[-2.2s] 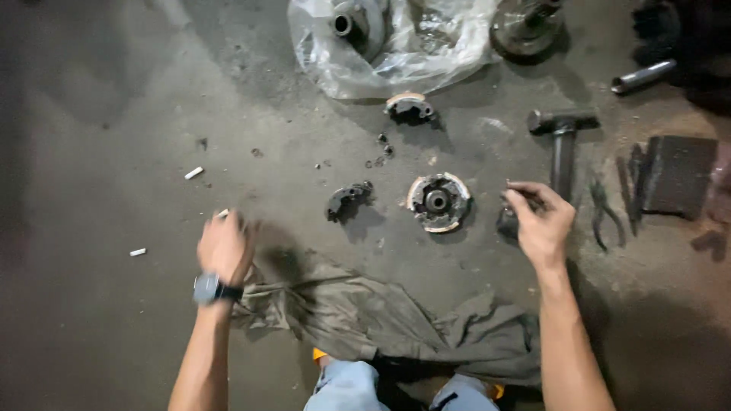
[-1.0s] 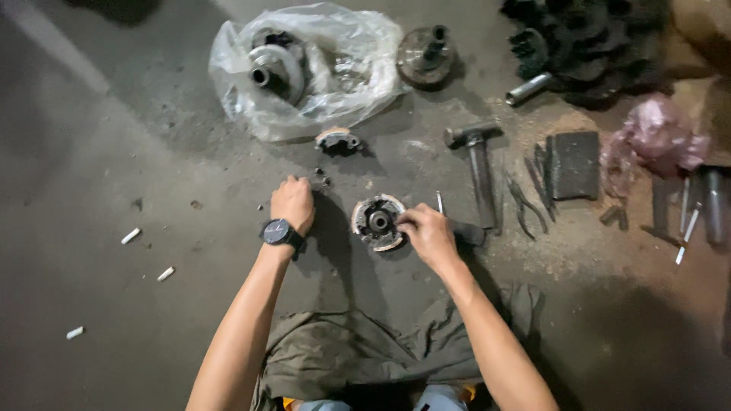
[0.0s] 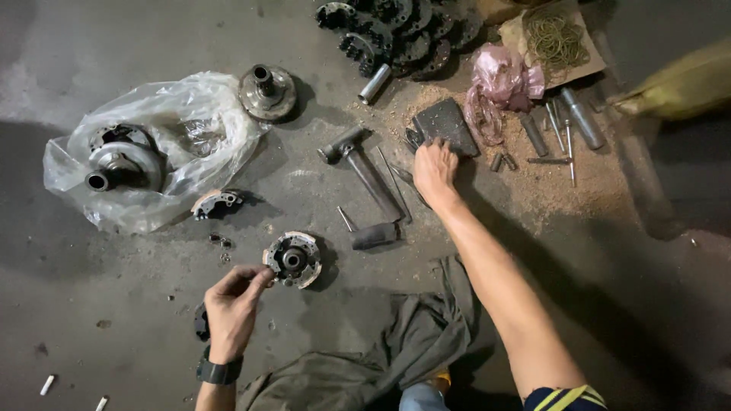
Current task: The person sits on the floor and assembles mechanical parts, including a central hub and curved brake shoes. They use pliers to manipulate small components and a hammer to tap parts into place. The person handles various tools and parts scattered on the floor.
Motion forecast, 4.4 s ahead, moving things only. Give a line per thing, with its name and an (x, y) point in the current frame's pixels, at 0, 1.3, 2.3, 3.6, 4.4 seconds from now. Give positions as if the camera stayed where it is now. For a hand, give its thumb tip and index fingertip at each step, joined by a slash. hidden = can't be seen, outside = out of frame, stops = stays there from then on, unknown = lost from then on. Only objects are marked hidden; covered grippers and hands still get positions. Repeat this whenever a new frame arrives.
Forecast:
silver pliers: (416, 144) (301, 220) (240, 286) (278, 267) (279, 264)
left hand: (265, 275)/(267, 272) (241, 275)/(243, 263) (242, 276)/(234, 273) (263, 270)/(264, 267) (263, 239)/(262, 236)
right hand: (424, 156)/(426, 155) (310, 222)/(301, 224) (268, 282)/(283, 287) (296, 264)/(295, 278) (300, 253)/(292, 256)

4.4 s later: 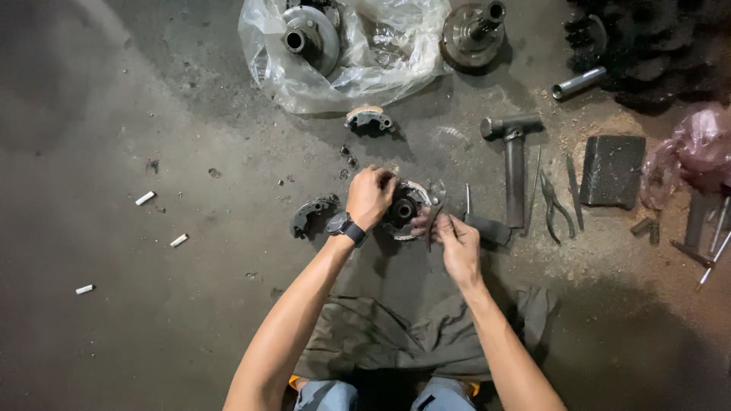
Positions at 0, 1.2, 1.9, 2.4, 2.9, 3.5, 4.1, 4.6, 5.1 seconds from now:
round clutch hub with shoes: (404, 210) (403, 198) stops
silver pliers: (434, 217) (425, 195) (424, 194) (425, 191) (424, 194) (426, 194) (422, 197) (422, 196) (421, 191)
right hand: (442, 214)/(423, 211) (427, 179)/(424, 197) (423, 178)/(426, 194) (424, 179)/(427, 198) (424, 175)/(424, 191) (427, 185)/(427, 199) stops

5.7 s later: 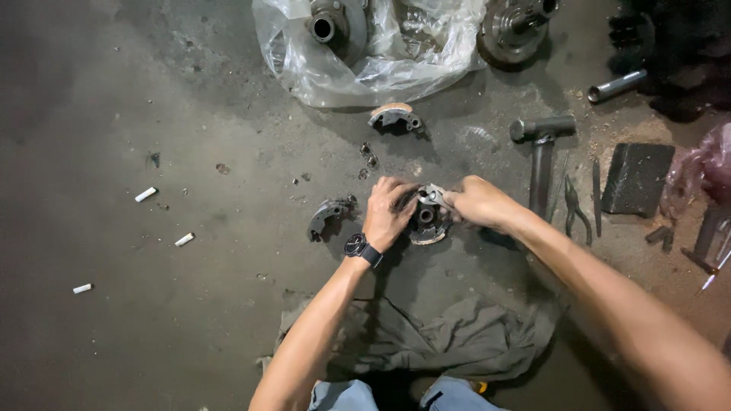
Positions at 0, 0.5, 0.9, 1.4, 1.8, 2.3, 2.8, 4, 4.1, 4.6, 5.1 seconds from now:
round clutch hub with shoes: (426, 215) (422, 224) (421, 223) (431, 232) (431, 232) (431, 232) (431, 232) (431, 232) (431, 232) (440, 235) (439, 228)
silver pliers: (440, 200) (428, 172) (439, 178) (526, 193) (460, 177) (408, 190) (410, 193) (451, 210) (448, 219) (453, 203) (460, 233)
left hand: (415, 201)/(417, 186) (423, 248)/(397, 194) (419, 249)/(396, 193) (347, 163)/(346, 160) (344, 158)/(344, 143) (396, 182)/(394, 172) (403, 194)/(401, 187) (388, 192)/(387, 184) (396, 198)/(396, 187) (397, 243)/(397, 234) (411, 179)/(409, 176)
right hand: (445, 198)/(455, 215) (436, 173)/(437, 180) (436, 193)/(431, 201) (496, 189)/(491, 186) (443, 189)/(435, 185) (409, 199)/(411, 214) (413, 201)/(413, 217) (444, 215)/(434, 225) (442, 226)/(431, 234) (450, 213)/(445, 210) (463, 244)/(450, 253)

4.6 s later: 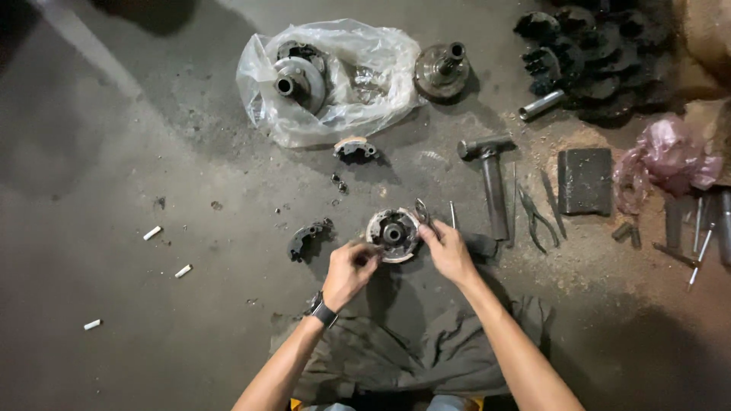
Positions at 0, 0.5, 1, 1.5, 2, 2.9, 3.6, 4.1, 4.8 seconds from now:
round clutch hub with shoes: (393, 235) (396, 232) (395, 224) (379, 206) (372, 200) (366, 199) (364, 194) (367, 194) (368, 200)
silver pliers: (426, 219) (438, 247) (427, 256) (415, 225) (413, 219) stops
left hand: (376, 259)/(376, 252) (385, 202)/(384, 200) (385, 212)/(388, 205) stops
right hand: (424, 228)/(421, 227) (441, 256)/(432, 267) (422, 242)/(420, 247) (412, 215)/(412, 226) (409, 206)/(413, 223) (407, 208)/(413, 224) (415, 209)/(416, 222) (408, 206)/(417, 218) (408, 209)/(419, 221)

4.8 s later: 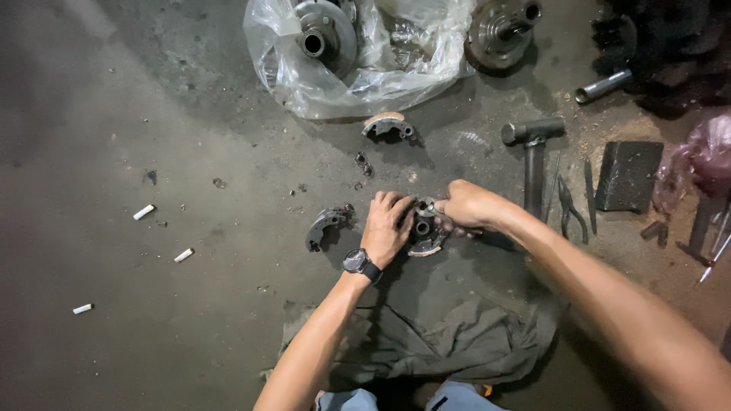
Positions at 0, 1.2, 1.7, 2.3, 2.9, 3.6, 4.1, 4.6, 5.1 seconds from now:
round clutch hub with shoes: (421, 228) (458, 270) (458, 270) (458, 270) (458, 270) (435, 241) (419, 229) (417, 228) (424, 227)
silver pliers: (441, 217) (559, 163) (428, 194) (413, 203) (416, 205) (466, 197) (459, 209) (462, 211) (468, 203)
left hand: (411, 214)/(413, 198) (359, 173)/(352, 171) (390, 191)/(388, 178) (403, 198)/(400, 193) (408, 203)/(407, 196) (391, 251)/(384, 251) (406, 199)/(405, 192) (409, 194)/(405, 191) (414, 206)/(416, 195)
right hand: (434, 208)/(444, 222) (513, 173)/(507, 174) (432, 202)/(424, 212) (415, 214)/(420, 221) (420, 214)/(419, 230) (463, 208)/(467, 218) (456, 219)/(456, 228) (458, 220)/(462, 229) (466, 212)/(462, 223)

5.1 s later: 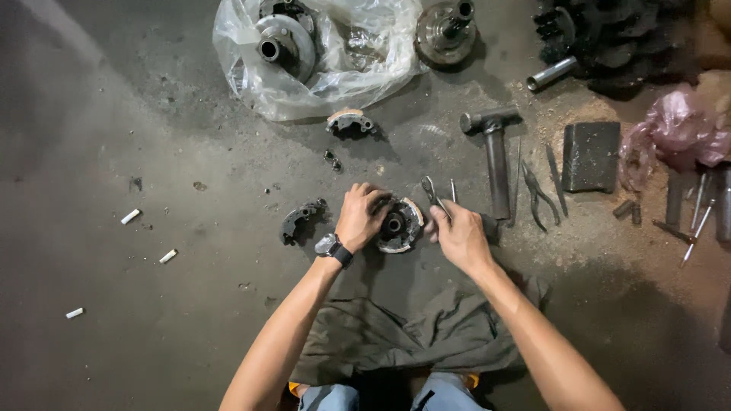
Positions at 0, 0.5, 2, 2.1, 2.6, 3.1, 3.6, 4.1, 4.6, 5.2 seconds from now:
silver pliers: (435, 199) (418, 225) (414, 214) (416, 218) (494, 180) (454, 190) (387, 201) (388, 205) (411, 213) (428, 216)
left hand: (387, 207)/(389, 196) (390, 213)/(391, 198) (389, 212)/(391, 200) (389, 212)/(391, 198) (393, 195)/(402, 186) (378, 175)/(381, 166) (375, 195)/(372, 190) (381, 202)/(375, 195) (397, 226)/(398, 220) (383, 194)/(381, 191)
right hand: (433, 207)/(433, 219) (419, 210)/(416, 226) (414, 207)/(415, 222) (415, 206)/(413, 221) (468, 189)/(461, 191) (449, 190)/(431, 197) (388, 210)/(393, 228) (394, 212)/(397, 236) (408, 222)/(403, 229) (430, 220)/(417, 230)

